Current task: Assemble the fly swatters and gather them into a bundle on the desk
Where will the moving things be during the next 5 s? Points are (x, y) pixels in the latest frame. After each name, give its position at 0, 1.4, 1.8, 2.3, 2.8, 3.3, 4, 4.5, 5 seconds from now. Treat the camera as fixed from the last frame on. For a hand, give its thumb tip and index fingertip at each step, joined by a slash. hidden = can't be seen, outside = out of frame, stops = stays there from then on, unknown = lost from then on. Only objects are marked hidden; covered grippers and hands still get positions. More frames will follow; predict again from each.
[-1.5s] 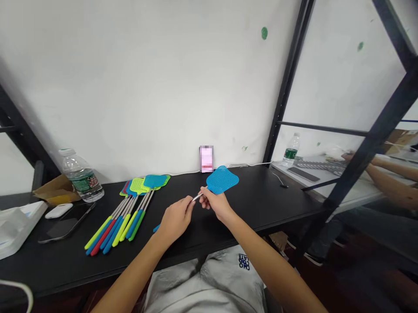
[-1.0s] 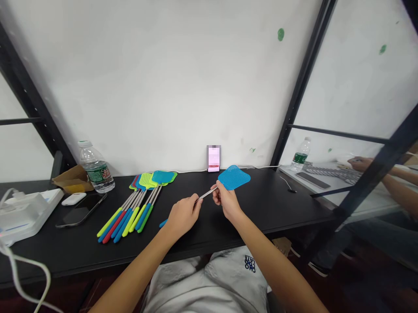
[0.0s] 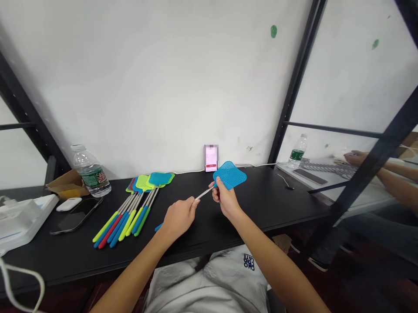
left hand: (197, 201)/(192, 208) (211, 191)/(208, 195) (212, 190)/(209, 193) (212, 189)/(208, 193) (210, 190)/(207, 195) stops

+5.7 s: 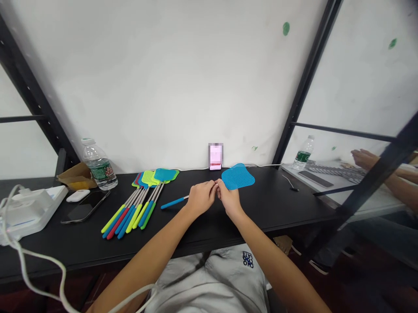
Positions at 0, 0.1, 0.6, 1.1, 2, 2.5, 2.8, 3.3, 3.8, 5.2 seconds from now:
blue fly swatter: (212, 187) (216, 184) (231, 179) (231, 179) (233, 177) (232, 175) (230, 177) (223, 179) (224, 182) (232, 179)
left hand: (215, 187)/(214, 190) (216, 186)/(213, 190) (217, 188)/(214, 192) (217, 188)/(214, 193) (201, 168)/(207, 179) (201, 169)/(207, 180) (201, 169)/(206, 181) (219, 183)/(215, 191) (220, 187)/(218, 193) (218, 188)/(215, 195)
right hand: (219, 179)/(218, 186) (223, 176)/(221, 183) (241, 168)/(239, 174) (234, 171)/(230, 178) (234, 171)/(229, 177) (232, 172)/(227, 178) (228, 175)/(222, 180) (223, 177)/(218, 184) (232, 172)/(230, 180) (247, 165)/(244, 172)

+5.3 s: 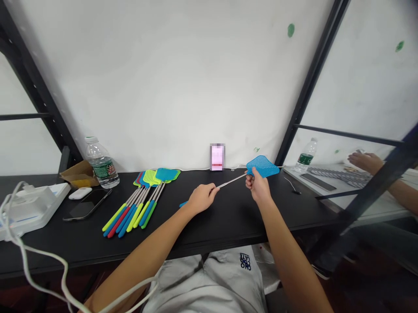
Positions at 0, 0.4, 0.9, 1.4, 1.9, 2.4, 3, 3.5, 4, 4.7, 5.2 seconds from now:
blue fly swatter: (233, 180) (231, 181) (230, 182) (227, 182) (225, 182) (180, 163) (150, 182) (156, 188) (159, 188) (163, 199) (163, 199)
left hand: (218, 188)/(215, 195) (218, 188)/(214, 195) (216, 190)/(214, 195) (218, 188)/(215, 194) (218, 188)/(215, 194) (181, 171)/(182, 175) (153, 189)/(152, 190) (156, 193)/(155, 197) (160, 189)/(157, 195) (160, 190)/(154, 194) (145, 190)/(128, 194)
right hand: (251, 166)/(248, 173) (253, 167)/(254, 174) (248, 169)/(251, 177) (237, 173)/(241, 181) (229, 174)/(232, 183) (227, 177)/(225, 186) (221, 184)/(221, 192) (218, 186)/(220, 195) (216, 188)/(220, 198) (214, 191)/(219, 200) (213, 196)/(219, 204)

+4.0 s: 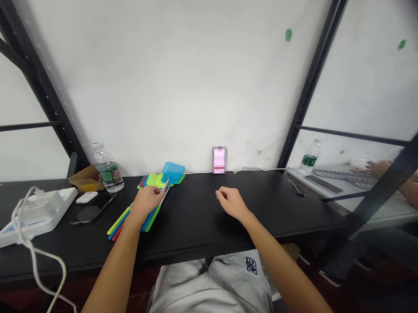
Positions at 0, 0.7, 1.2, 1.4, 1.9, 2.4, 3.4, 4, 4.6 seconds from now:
blue fly swatter: (162, 191) (166, 203) (166, 203) (166, 203) (175, 203) (181, 202) (211, 202) (229, 207) (257, 206)
bundle of colorful fly swatters: (145, 200) (145, 200) (145, 200) (148, 201) (158, 203) (165, 202) (197, 202) (215, 207) (244, 204)
lime mesh swatter head: hidden hidden hidden hidden hidden hidden (179, 185) (194, 187) (219, 185)
left hand: (163, 193)/(160, 199) (163, 194)/(158, 198) (148, 194)/(133, 198) (151, 195)/(136, 198) (157, 195)/(147, 198) (166, 197)/(156, 194) (198, 207)/(190, 207) (216, 215)/(209, 216) (249, 215)/(241, 211)
right hand: (218, 192)/(222, 201) (216, 195)/(221, 203) (215, 200)/(221, 207) (214, 200)/(221, 208) (214, 201)/(219, 209) (203, 206)/(203, 204) (206, 210)/(213, 212) (222, 209)/(232, 214) (248, 200)/(260, 211)

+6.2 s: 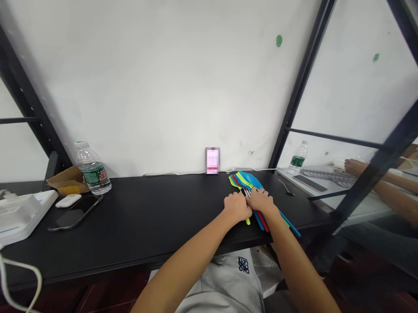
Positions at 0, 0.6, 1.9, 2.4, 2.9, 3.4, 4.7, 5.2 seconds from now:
lime mesh swatter head: (234, 181) (224, 188) (210, 189) (210, 183) (210, 183) (208, 187) (206, 191) (208, 187)
left hand: (247, 207)/(242, 199) (205, 213)/(203, 212) (178, 194)/(179, 196) (183, 192)/(183, 195) (185, 191)/(180, 198) (186, 192)/(184, 195) (190, 195)/(189, 201) (191, 192)/(186, 199)
right hand: (247, 196)/(255, 190) (246, 187)/(255, 183) (216, 179)/(217, 184) (216, 177)/(221, 185) (217, 177)/(221, 185) (212, 179)/(217, 188) (208, 179)/(212, 185) (211, 176)/(215, 183)

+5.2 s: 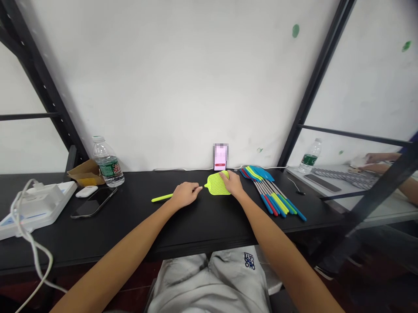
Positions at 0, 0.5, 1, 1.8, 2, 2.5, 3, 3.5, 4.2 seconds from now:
lime mesh swatter head: (217, 183) (219, 186) (220, 191) (217, 191) (215, 191) (214, 191) (214, 190) (218, 182) (216, 184)
right hand: (221, 172)/(224, 179) (222, 177)/(225, 179) (226, 181)/(228, 182) (212, 194)/(223, 185) (212, 195)/(222, 188) (211, 194)/(222, 186) (213, 184)/(221, 185) (225, 174)/(225, 180) (223, 176)/(223, 183)

